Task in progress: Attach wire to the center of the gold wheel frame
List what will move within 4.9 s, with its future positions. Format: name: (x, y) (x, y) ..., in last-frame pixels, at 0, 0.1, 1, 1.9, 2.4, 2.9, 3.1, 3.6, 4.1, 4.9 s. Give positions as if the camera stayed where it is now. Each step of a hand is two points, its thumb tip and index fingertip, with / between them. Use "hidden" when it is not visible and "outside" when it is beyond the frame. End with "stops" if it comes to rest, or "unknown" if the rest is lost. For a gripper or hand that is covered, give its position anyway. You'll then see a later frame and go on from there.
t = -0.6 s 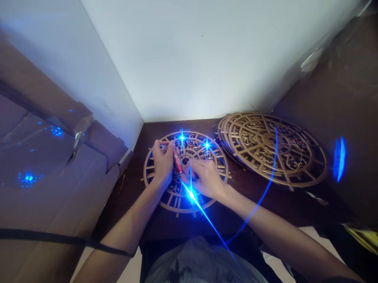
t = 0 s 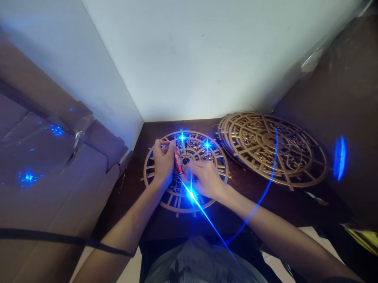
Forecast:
red battery: (178, 163) (179, 163) (179, 164) (178, 164) (176, 166) (171, 164) (171, 165) (170, 166) (168, 161) (169, 157)
left hand: (176, 141)/(169, 145) (176, 141)/(170, 144) (177, 141)/(171, 145) (180, 140)/(173, 145) (182, 140)/(176, 147) (183, 140)/(177, 149) (184, 141)/(177, 148) (181, 140)/(176, 146) (175, 136)/(172, 142) (168, 134)/(170, 137)
right hand: (183, 174)/(189, 179) (183, 174)/(189, 180) (185, 176)/(191, 182) (182, 176)/(190, 183) (193, 158)/(191, 155) (191, 155)/(190, 148) (188, 159)/(186, 152) (185, 163)/(188, 162) (184, 167)/(185, 165) (185, 164)/(186, 168)

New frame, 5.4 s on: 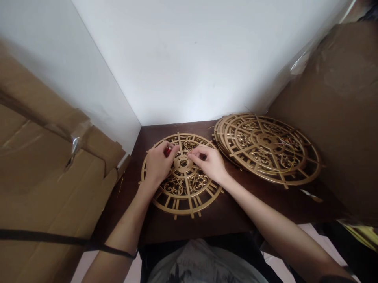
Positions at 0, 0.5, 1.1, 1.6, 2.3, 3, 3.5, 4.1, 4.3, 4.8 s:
red battery: (168, 151) (175, 155) (175, 155) (172, 152) (171, 152) (170, 152) (169, 150) (172, 152) (175, 156) (175, 157)
left hand: (178, 147)/(172, 154) (182, 155)/(174, 163) (183, 155)/(181, 160) (180, 152)/(178, 157) (180, 152)/(178, 156) (181, 151)/(179, 154) (181, 149)/(180, 150) (182, 153)/(185, 149) (179, 157)/(186, 153) (179, 157)/(183, 154)
right hand: (188, 155)/(190, 159) (188, 154)/(188, 156) (188, 160)/(183, 152) (193, 163)/(182, 166) (190, 164)/(178, 164) (184, 167)/(180, 165) (184, 168)/(177, 163) (186, 165)/(177, 161) (187, 163)/(178, 161) (187, 161)/(179, 161)

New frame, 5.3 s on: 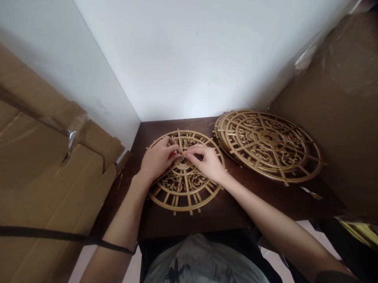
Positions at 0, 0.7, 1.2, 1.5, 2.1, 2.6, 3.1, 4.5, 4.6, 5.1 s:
red battery: (174, 153) (171, 150) (172, 150) (173, 152) (171, 148) (174, 152) (175, 154) (146, 139) (153, 139) (172, 155)
left hand: (180, 154)/(180, 153) (175, 151)/(174, 152) (176, 150)/(172, 154) (174, 150)/(174, 154) (175, 149)/(172, 153) (174, 151)/(175, 154) (177, 155)/(174, 159) (159, 134)/(163, 131) (169, 137)/(171, 137) (190, 143)/(188, 148)
right hand: (189, 155)/(182, 157) (189, 155)/(182, 157) (188, 156)/(182, 158) (188, 155)/(181, 158) (188, 156)/(182, 158) (188, 155)/(181, 158) (188, 156)/(182, 158) (187, 154)/(181, 155) (187, 153)/(181, 154) (191, 147)/(188, 155)

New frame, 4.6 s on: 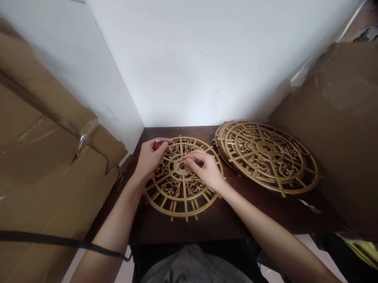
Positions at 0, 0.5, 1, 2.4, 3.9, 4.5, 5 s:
red battery: (157, 145) (173, 160) (179, 160) (158, 153) (177, 151) stops
thin copper wire: (182, 160) (189, 156) (190, 154) stops
left hand: (172, 143)/(173, 144) (192, 150)/(189, 154) (199, 161)/(193, 164) (148, 130)/(162, 137) (190, 152)/(187, 150) (189, 151)/(187, 150) (190, 155)/(188, 147)
right hand: (188, 160)/(182, 160) (192, 154)/(189, 162) (193, 151)/(191, 150) (197, 150)/(197, 146) (193, 152)/(191, 153) stops

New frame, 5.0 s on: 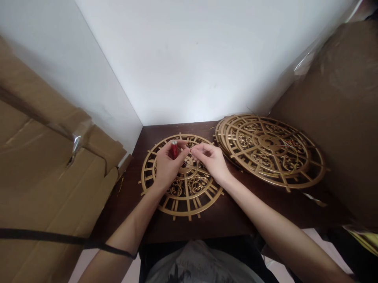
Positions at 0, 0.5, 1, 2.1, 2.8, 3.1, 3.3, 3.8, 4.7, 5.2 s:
red battery: (175, 150) (176, 147) (179, 148) hidden hidden hidden hidden hidden (174, 167) (174, 166)
thin copper wire: (191, 151) (190, 149) (190, 148) (192, 148) (193, 148) (193, 149) (193, 149) (193, 150) (191, 145) (184, 148)
left hand: (189, 152)/(187, 144) (186, 146)/(187, 142) (184, 146)/(187, 140) (192, 150)/(190, 144) (194, 152)/(192, 148) (195, 152)/(191, 148) (195, 152)/(191, 148) (195, 152)/(191, 149) (179, 142)/(174, 143) (178, 142)/(174, 144)
right hand: (191, 150)/(191, 153) (193, 149)/(193, 151) (193, 147)/(193, 151) (193, 149)/(193, 151) (194, 149)/(194, 150) (194, 148)/(194, 151) (194, 148)/(195, 151) (194, 148)/(194, 151) (202, 142)/(200, 139) (192, 153)/(186, 147)

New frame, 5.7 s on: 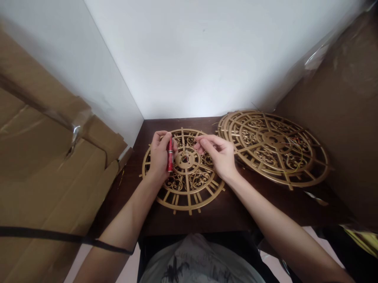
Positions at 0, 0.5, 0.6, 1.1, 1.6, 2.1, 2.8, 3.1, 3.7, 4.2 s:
red battery: (170, 155) (171, 154) (171, 154) (172, 155) (174, 156) stops
thin copper wire: (190, 145) (176, 169) (175, 169) (177, 169) (178, 169) hidden hidden hidden hidden (181, 170)
right hand: (200, 142)/(195, 139) (178, 172)/(177, 174) (178, 173)/(177, 174) (179, 171)/(178, 173) (181, 170)/(182, 174) (183, 171)/(186, 176) (183, 170)/(187, 177) (184, 171)/(189, 178) (183, 171)/(189, 178) (185, 167)/(188, 176)

